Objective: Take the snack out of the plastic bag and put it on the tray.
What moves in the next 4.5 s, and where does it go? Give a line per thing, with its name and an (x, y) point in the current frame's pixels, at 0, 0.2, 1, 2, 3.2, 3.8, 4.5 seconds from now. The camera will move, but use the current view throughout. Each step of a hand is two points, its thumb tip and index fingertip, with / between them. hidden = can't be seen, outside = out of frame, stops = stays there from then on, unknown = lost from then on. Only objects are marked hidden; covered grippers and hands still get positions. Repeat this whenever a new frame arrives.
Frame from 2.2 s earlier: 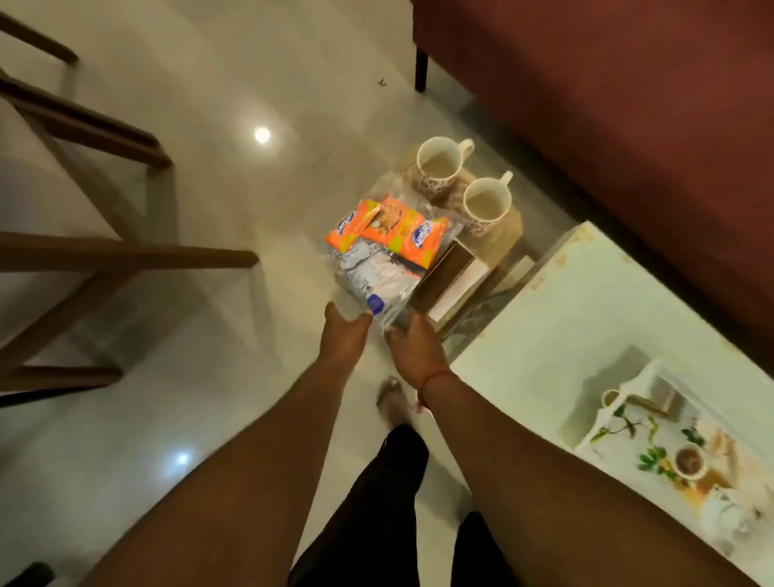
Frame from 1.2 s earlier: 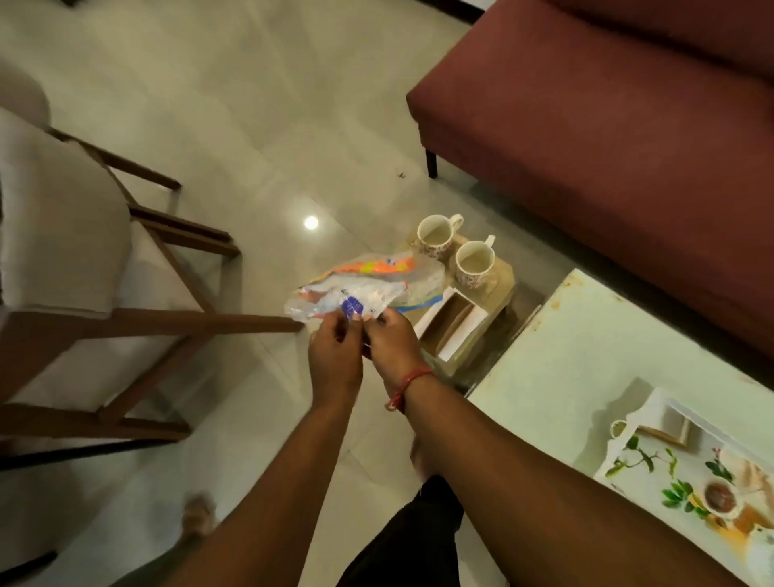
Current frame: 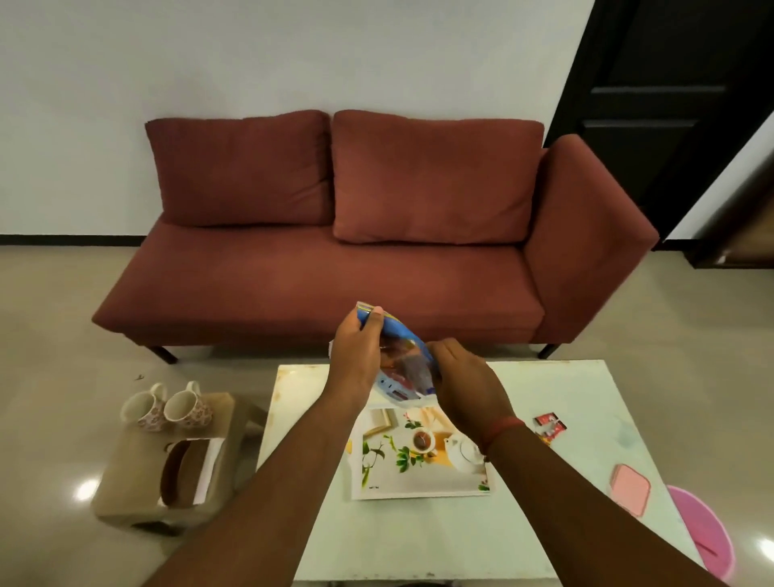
clear zip bag with blue seal: (397, 357) (365, 356) (433, 349) (412, 347) (360, 383) (360, 444) (404, 434)
orange Kurkure snack packet: hidden hidden hidden (402, 316) (363, 360) (451, 436) (444, 424)
orange Kurkure snack packet: hidden hidden hidden hidden hidden (347, 460) (392, 451)
orange Kurkure snack packet: hidden hidden hidden hidden hidden (351, 420) (394, 411)
pink and green snack packet with white back: hidden hidden hidden hidden hidden (330, 434) (372, 426)
left hand: (377, 309)/(386, 320) (339, 292)/(357, 301) (420, 279)/(433, 282) (378, 298)/(371, 303) (341, 330)/(339, 337) (317, 410)/(319, 417) (359, 400)/(358, 407)
right hand: (426, 364)/(424, 356) (408, 356)/(400, 351) (432, 308)/(426, 298) (471, 299)/(476, 302) (372, 367)/(365, 355) (452, 448)/(449, 436) (450, 418)/(437, 410)

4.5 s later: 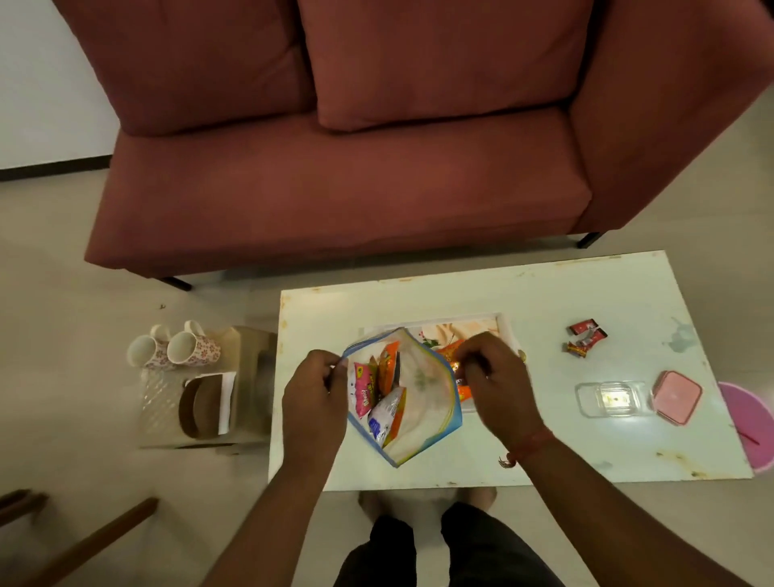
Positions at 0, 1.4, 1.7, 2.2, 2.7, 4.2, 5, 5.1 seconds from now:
clear zip bag with blue seal: (402, 395) (340, 402) (362, 401) (428, 376) (352, 373) (374, 414) (340, 411) (323, 403)
orange Kurkure snack packet: (388, 415) (435, 371) (439, 379) stops
orange Kurkure snack packet: (388, 367) (339, 394) (356, 394) (413, 344) hidden (367, 392) (361, 357) (344, 373)
pink and green snack packet with white back: (362, 387) (317, 415) (336, 412) (354, 383) (374, 351) (433, 346) stops
left hand: (343, 358)/(343, 367) (282, 377)/(283, 386) (300, 374)/(303, 384) (366, 328)/(363, 345) (311, 318)/(308, 332) (326, 370)/(326, 384) (296, 349)/(289, 364) (284, 348)/(281, 363)
right hand: (459, 369)/(442, 364) (434, 389)/(440, 384) (472, 374)/(469, 367) (387, 382)/(383, 364) (363, 355)/(352, 342) (379, 398)/(377, 388) (345, 370)/(342, 362) (334, 385)/(327, 380)

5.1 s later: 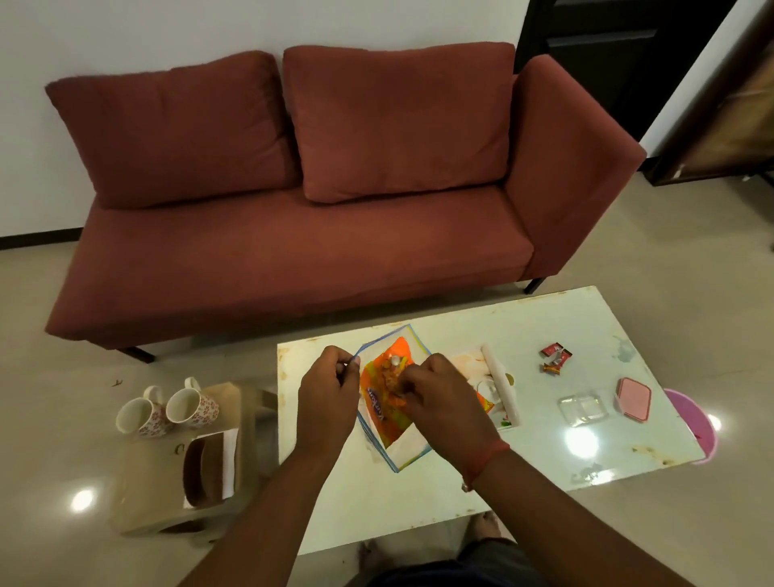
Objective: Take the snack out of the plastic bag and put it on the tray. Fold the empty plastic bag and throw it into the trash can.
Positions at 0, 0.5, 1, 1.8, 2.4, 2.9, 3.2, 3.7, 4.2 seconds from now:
clear zip bag with blue seal: (397, 399) (369, 437) (384, 464) (458, 312) (477, 352) (563, 337) (582, 284) (523, 312) (476, 334)
orange Kurkure snack packet: (387, 390) (446, 392) (399, 421) stops
left hand: (358, 356)/(356, 369) (313, 427)/(322, 437) (322, 463)/(332, 470) (417, 321)/(403, 297) (394, 318)/(396, 300) (422, 231)/(426, 250) (487, 260)/(440, 228) (401, 277)/(386, 223) (397, 222)/(397, 215)
right hand: (404, 383)/(396, 381) (472, 381)/(461, 377) (441, 418)/(434, 411) (519, 367)/(516, 362) (602, 322)/(610, 314) (717, 232)/(700, 208) (684, 219)/(690, 214) (639, 241)/(651, 176) (549, 303)/(558, 224)

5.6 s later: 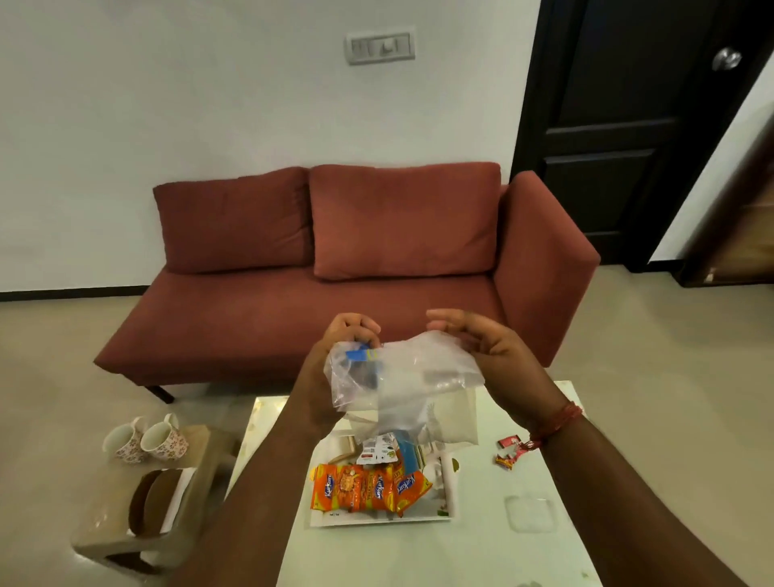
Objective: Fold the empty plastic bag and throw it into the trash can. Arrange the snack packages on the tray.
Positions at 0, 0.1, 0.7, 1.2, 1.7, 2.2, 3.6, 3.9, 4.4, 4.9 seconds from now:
clear zip bag with blue seal: (405, 381) (410, 382) (471, 346) (564, 348) (706, 394) (703, 506) hidden hidden hidden hidden
orange Kurkure snack packet: (410, 485) (410, 485) (410, 485) (410, 485) (410, 485) (410, 485) (410, 485) (410, 485) (410, 485) (421, 462)
left hand: (368, 350)/(371, 341) (379, 341)/(381, 338) (452, 318)/(467, 303) (551, 335)/(562, 332) (693, 382)/(684, 377) (704, 490)/(684, 475) (431, 462)/(426, 435) (393, 475)/(388, 446) (403, 480)/(398, 448) (398, 479)/(400, 452)
right hand: (451, 359)/(428, 321) (470, 349)/(443, 329) (507, 354)/(492, 307) (576, 345)/(590, 330) (697, 409)/(686, 384) (702, 518)/(708, 511) (475, 464)/(492, 450) (446, 473)/(457, 456) (414, 471)/(422, 459) (442, 452)/(443, 442)

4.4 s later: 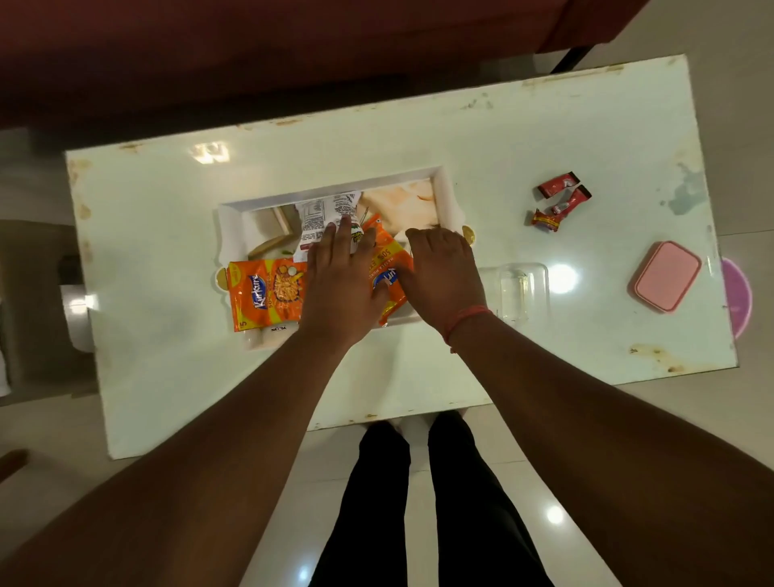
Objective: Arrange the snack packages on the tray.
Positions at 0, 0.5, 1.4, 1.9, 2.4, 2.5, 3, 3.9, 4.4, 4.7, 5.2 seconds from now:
orange Kurkure snack packet: (389, 264) (411, 241) (433, 199) stops
orange Kurkure snack packet: (337, 294) (337, 294) (337, 294) (337, 294) (337, 294) (337, 294) (337, 294) (337, 294) (339, 276) (351, 270) (374, 235)
pink and green snack packet with white back: (327, 220) (327, 220) (327, 220) (327, 220) (363, 231) (371, 253) (446, 274) stops
left hand: (384, 280)/(368, 226) (375, 277)/(374, 232) (416, 226)/(410, 200) (289, 282)/(286, 264) (310, 250)/(314, 248) (330, 248)/(338, 252) (416, 286)/(404, 273) (378, 299)/(377, 279) (314, 288)/(311, 269) (302, 253)/(316, 259) (327, 229)/(342, 229)
right hand: (403, 262)/(415, 238) (453, 223)/(453, 203) (482, 174)/(493, 145) (334, 264)/(318, 227) (388, 219)/(381, 216) (399, 248)/(388, 243) (482, 260)/(478, 259) (446, 273)/(448, 255) (369, 257)/(375, 266) (390, 239)/(389, 242) (423, 199)/(414, 212)

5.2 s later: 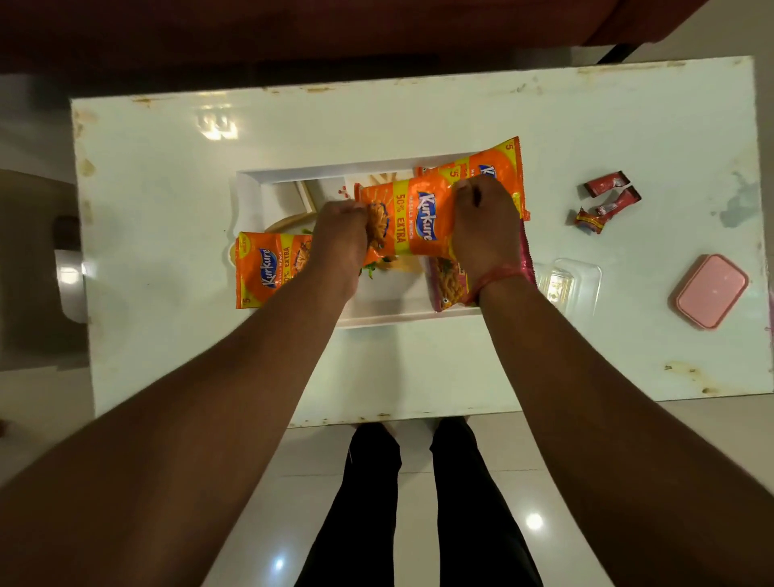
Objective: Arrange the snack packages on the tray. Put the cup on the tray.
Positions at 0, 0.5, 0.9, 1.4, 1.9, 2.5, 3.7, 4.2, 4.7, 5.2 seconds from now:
orange Kurkure snack packet: (411, 218) (430, 193) (436, 190) (436, 190) (436, 190) (436, 190) (436, 190) (436, 190) (436, 190) hidden
orange Kurkure snack packet: (278, 269) (278, 269) (278, 269) (280, 265) (386, 271) (439, 265) (455, 267) (455, 267) (455, 267) hidden
left hand: (359, 208)/(375, 210) (397, 191)/(411, 182) (287, 261)/(285, 237) (242, 274)/(243, 266) (325, 280)/(311, 248) (431, 289)/(427, 256) (332, 304)/(307, 266) (167, 331)/(130, 287) (58, 308)/(14, 257) outside
right hand: (471, 182)/(457, 198) (491, 160)/(486, 153) (405, 276)/(395, 262) (301, 267)/(294, 230) (405, 270)/(407, 249) (480, 268)/(483, 245) (361, 307)/(360, 243) (203, 325)/(229, 249) (83, 297)/(122, 217) outside

